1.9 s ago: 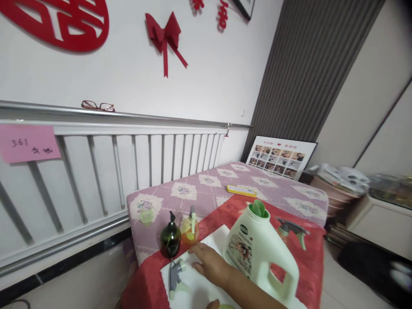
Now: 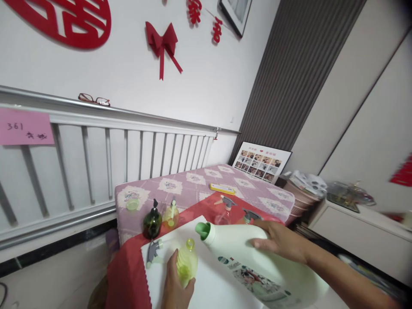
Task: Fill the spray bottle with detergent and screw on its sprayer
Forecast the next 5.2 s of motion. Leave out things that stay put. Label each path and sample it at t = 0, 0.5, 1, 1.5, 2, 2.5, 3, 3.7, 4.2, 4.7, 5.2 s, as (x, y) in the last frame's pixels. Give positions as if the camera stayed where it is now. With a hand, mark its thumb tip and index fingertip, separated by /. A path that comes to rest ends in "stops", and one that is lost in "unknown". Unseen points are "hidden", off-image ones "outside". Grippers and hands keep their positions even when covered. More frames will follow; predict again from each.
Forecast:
pale green detergent jug: (261, 264) (264, 266) (265, 264) (267, 261) (267, 260) stops

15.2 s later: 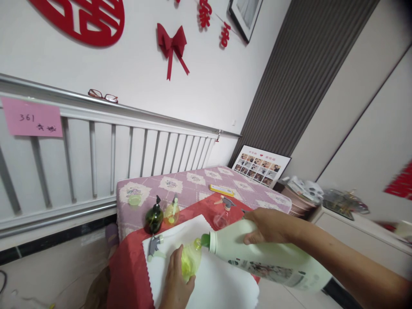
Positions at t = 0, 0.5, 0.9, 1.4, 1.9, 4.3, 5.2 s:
pale green detergent jug: (267, 254) (267, 254) (267, 254) (267, 254) (261, 257) (215, 223) (215, 223)
translucent yellow-green spray bottle: (191, 260) (191, 260) (190, 260) (190, 260) (190, 259) (193, 267) (193, 269)
grey and pale green trigger sprayer head: (154, 246) (154, 246) (154, 246) (154, 246) (154, 246) (245, 219) (204, 237)
left hand: (186, 276)/(179, 247) (186, 276)/(179, 247) (186, 276)/(179, 247) (186, 276)/(179, 247) (185, 277)/(178, 247) (190, 286)/(182, 252) (189, 286)/(183, 253)
right hand: (248, 241)/(248, 232) (248, 241)/(249, 232) (247, 241)/(248, 233) (247, 241)/(249, 233) (248, 231)/(247, 230) (237, 217)/(237, 212) (203, 240)/(201, 237)

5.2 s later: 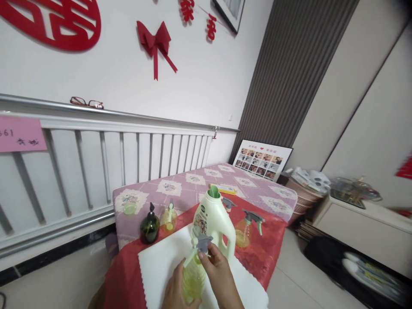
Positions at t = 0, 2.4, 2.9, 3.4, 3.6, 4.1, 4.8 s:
translucent yellow-green spray bottle: (193, 280) hidden (193, 283) (188, 284) (190, 289) (196, 293) (197, 287)
grey and pale green trigger sprayer head: (202, 245) (197, 248) (202, 250) (198, 251) (195, 251) (192, 252) (198, 260)
right hand: (198, 250)/(197, 246) (199, 261)/(194, 249) (200, 264)/(201, 259) (194, 262)/(204, 262) (194, 265)/(203, 263) (193, 267)/(198, 262) (205, 269)/(193, 253)

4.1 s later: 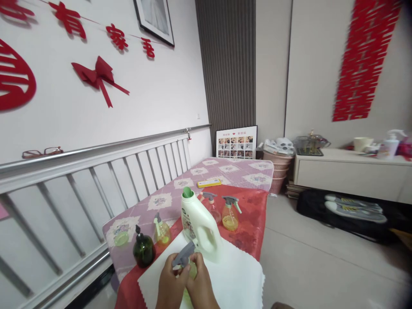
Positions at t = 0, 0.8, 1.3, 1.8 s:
left hand: (188, 264)/(183, 257) (187, 263)/(191, 253) (186, 269)/(182, 255) unknown
right hand: (183, 267)/(188, 261) (188, 265)/(176, 255) (186, 269)/(182, 260) (183, 268)/(180, 252)

